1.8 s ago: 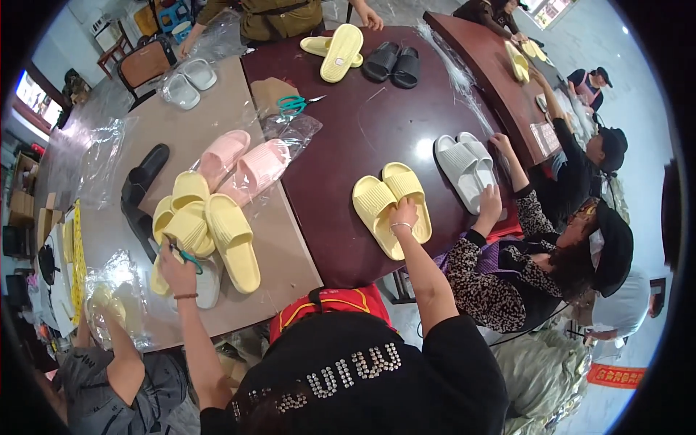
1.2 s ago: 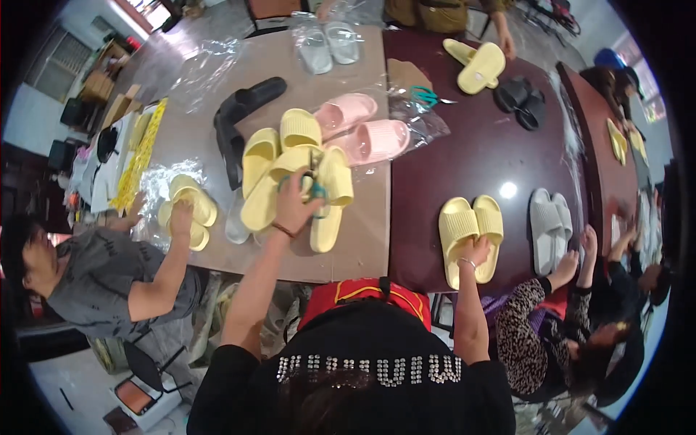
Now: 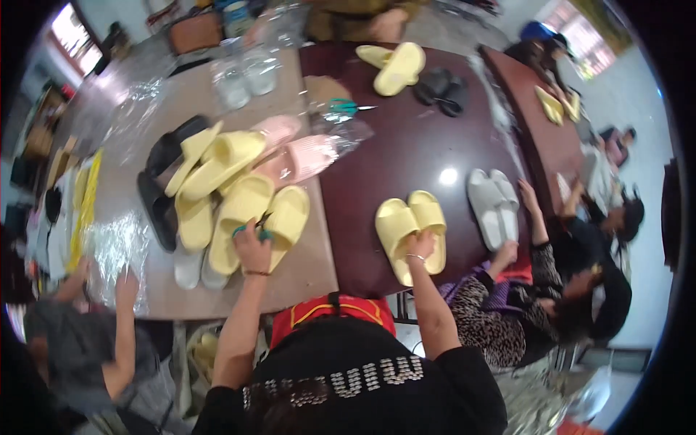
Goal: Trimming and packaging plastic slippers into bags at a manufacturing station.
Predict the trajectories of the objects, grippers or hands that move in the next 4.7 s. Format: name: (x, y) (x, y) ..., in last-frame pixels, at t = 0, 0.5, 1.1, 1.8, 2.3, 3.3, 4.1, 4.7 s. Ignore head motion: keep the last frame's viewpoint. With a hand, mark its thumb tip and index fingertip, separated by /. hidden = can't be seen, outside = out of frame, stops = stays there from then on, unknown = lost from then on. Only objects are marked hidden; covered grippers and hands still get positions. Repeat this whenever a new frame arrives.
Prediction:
teal-handled scissors: (261, 228) (259, 211) (259, 225) (276, 224) (282, 220) (307, 243) (285, 248) (283, 252)
yellow slipper: (239, 221) (251, 207) (249, 216) (259, 212) (267, 199) (298, 235) (311, 245) (311, 245)
yellow slipper: (284, 223) (284, 223) (284, 223) (284, 223) (284, 223) (348, 233) stops
left hand: (264, 237)/(252, 220) (259, 215)/(255, 198) (257, 231)/(256, 211) (272, 228)/(273, 209) (273, 223)/(283, 206) (311, 247)/(304, 228) (289, 256)/(283, 237) (283, 264)/(276, 243)
right hand: (414, 237)/(421, 235) (415, 233)/(420, 233) (423, 235)/(428, 235) (427, 236)/(431, 236) (423, 234)/(428, 233) (430, 238)/(436, 237) (432, 234)/(437, 235) (417, 231)/(435, 224)

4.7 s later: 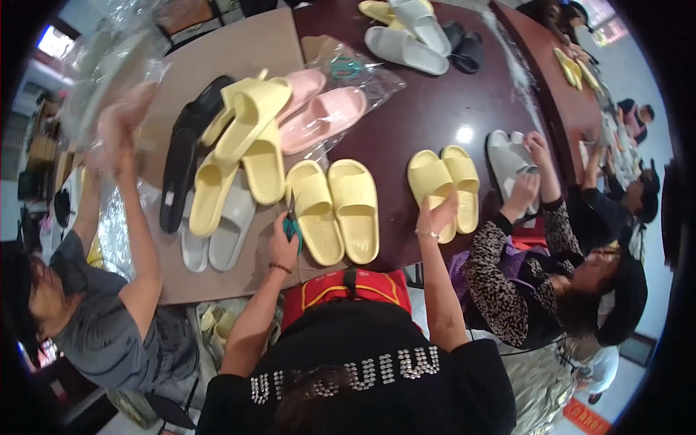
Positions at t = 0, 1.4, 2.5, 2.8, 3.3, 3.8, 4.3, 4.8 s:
teal-handled scissors: (291, 222) (306, 252) (301, 234) (290, 230) (286, 236) (300, 235) (292, 238) (305, 241)
yellow slipper: (315, 212) (315, 212) (315, 212) (315, 212) (315, 212) (315, 212) (368, 217) (382, 213)
yellow slipper: (355, 210) (355, 210) (355, 210) (355, 210) (355, 210) (364, 193) (406, 201) (411, 183)
left hand: (292, 234)/(284, 214) (306, 260)/(302, 236) (308, 242)/(305, 219) (298, 236)/(293, 214) (288, 241)/(282, 219) (301, 241)/(295, 221) (296, 246)/(288, 227) (309, 249)/(300, 229)
right hand: (431, 197)/(450, 189) (350, 232)/(354, 218) (349, 244)/(350, 241) (297, 315)/(296, 312) (297, 279)/(296, 270) (339, 201)/(351, 201) (385, 208)/(395, 209) (408, 204)/(412, 200)

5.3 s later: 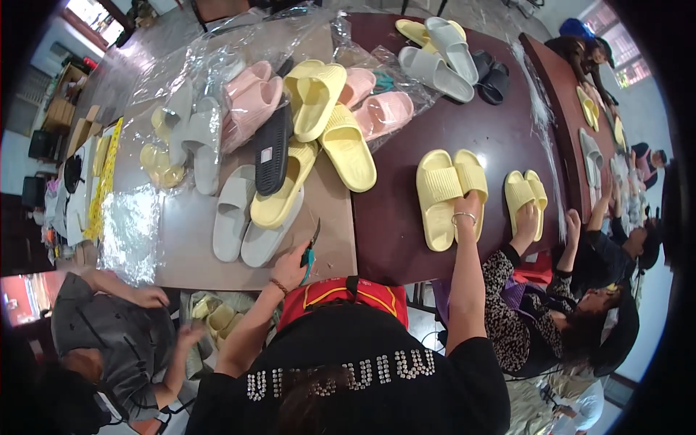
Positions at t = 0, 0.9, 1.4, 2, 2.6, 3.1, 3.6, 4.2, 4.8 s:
teal-handled scissors: (310, 252) (269, 166) (280, 155) (254, 171) (295, 196) (310, 221) (319, 228) stops
yellow slipper: (471, 190) (470, 205) stops
yellow slipper: (348, 148) (345, 156) (355, 208) (400, 216) (389, 213) (379, 214) (379, 212) (369, 210) (367, 213)
yellow slipper: (285, 185) (285, 185) (285, 185) (318, 187) (328, 208) (339, 211) (338, 213) stops
black slipper: (272, 150) (280, 149) (286, 135) (262, 135) (254, 147) stops
left hand: (312, 260)/(306, 241) (285, 166)/(257, 160) (296, 163)/(262, 149) (255, 184)/(249, 161) (292, 205)/(292, 189) (315, 226)/(305, 211) (320, 234)/(311, 220) (325, 232)/(316, 221) (327, 234)/(318, 222)
right hand: (459, 198)/(464, 197) (363, 181)/(368, 174) (368, 251)/(374, 240) (406, 259)/(409, 253) (386, 231)/(397, 223) (352, 211)/(359, 209) (365, 204)/(367, 212) (364, 205)/(365, 205) (357, 212)/(355, 213)

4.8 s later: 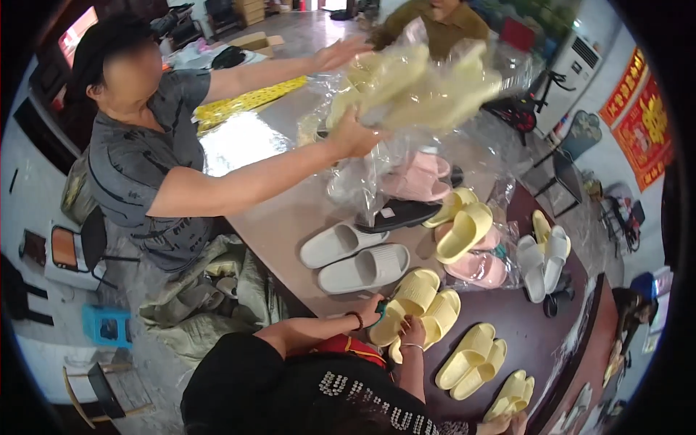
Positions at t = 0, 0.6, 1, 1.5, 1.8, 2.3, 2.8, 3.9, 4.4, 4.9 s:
teal-handled scissors: (382, 307) (376, 304) (369, 301) (366, 315) (370, 321) (373, 334) (367, 332) (372, 285) (353, 279) (356, 308)
left hand: (381, 313)/(382, 299) (373, 308)/(376, 293) (374, 304)/(379, 296) (370, 321)/(375, 307) (371, 330)/(380, 314) (366, 345)/(378, 334) (361, 343)/(367, 335) (375, 298)/(382, 283) (356, 290)/(361, 271) (358, 318)/(361, 299)
right hand: (415, 317)/(413, 316) (411, 320)/(406, 321) (408, 324)/(404, 323) (407, 325)/(402, 324) (416, 325)/(412, 324) (426, 330)/(422, 329) (422, 331)/(419, 329) (327, 337)/(326, 333) (358, 330)/(359, 327) (414, 321)/(421, 325)

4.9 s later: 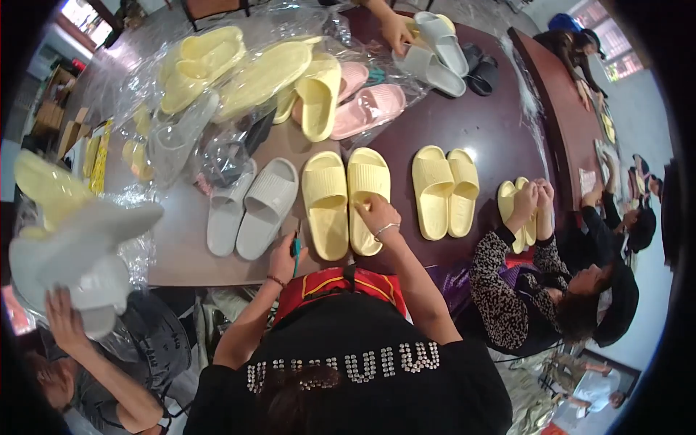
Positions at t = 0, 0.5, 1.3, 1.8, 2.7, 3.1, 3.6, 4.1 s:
teal-handled scissors: (296, 245) (296, 249) (297, 241) (298, 239) (283, 235) (266, 224) (276, 230) (252, 195)
yellow slipper: (369, 200) (389, 200) (433, 190) stops
yellow slipper: (326, 204) (352, 205) (397, 197) stops
left hand: (305, 251)/(293, 234) (307, 255)/(297, 239) (302, 250)/(293, 231) (307, 244)/(297, 228) (290, 243)/(278, 225) (273, 228)/(260, 210) (275, 236)/(271, 217) (249, 202)/(248, 181)
right hand: (351, 209)/(363, 205) (372, 197)/(381, 202) (413, 192)/(423, 190) (359, 242)/(367, 228) (326, 228)/(324, 216) (327, 246)/(326, 226) (309, 258)/(303, 253) (322, 229)/(327, 207)

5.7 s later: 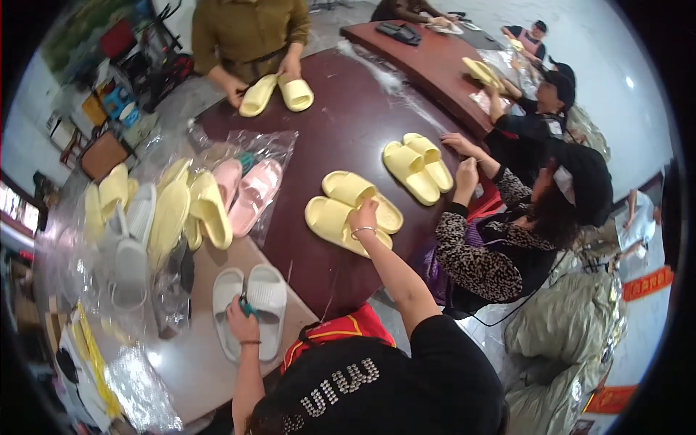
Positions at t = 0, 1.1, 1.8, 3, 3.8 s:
teal-handled scissors: (245, 304) (246, 319) (271, 335) (251, 333) (247, 310)
grey slipper: (228, 311) (238, 292) stops
grey slipper: (265, 310) (272, 284) stops
left hand: (247, 308)/(237, 295) (255, 319)/(239, 308) (279, 338)/(270, 329) (261, 334)/(253, 323) (249, 311)/(236, 302)
right hand: (350, 213)/(355, 206) (285, 291)/(273, 278) (274, 299)/(275, 295) (289, 308)/(289, 306) (345, 284)/(350, 283)

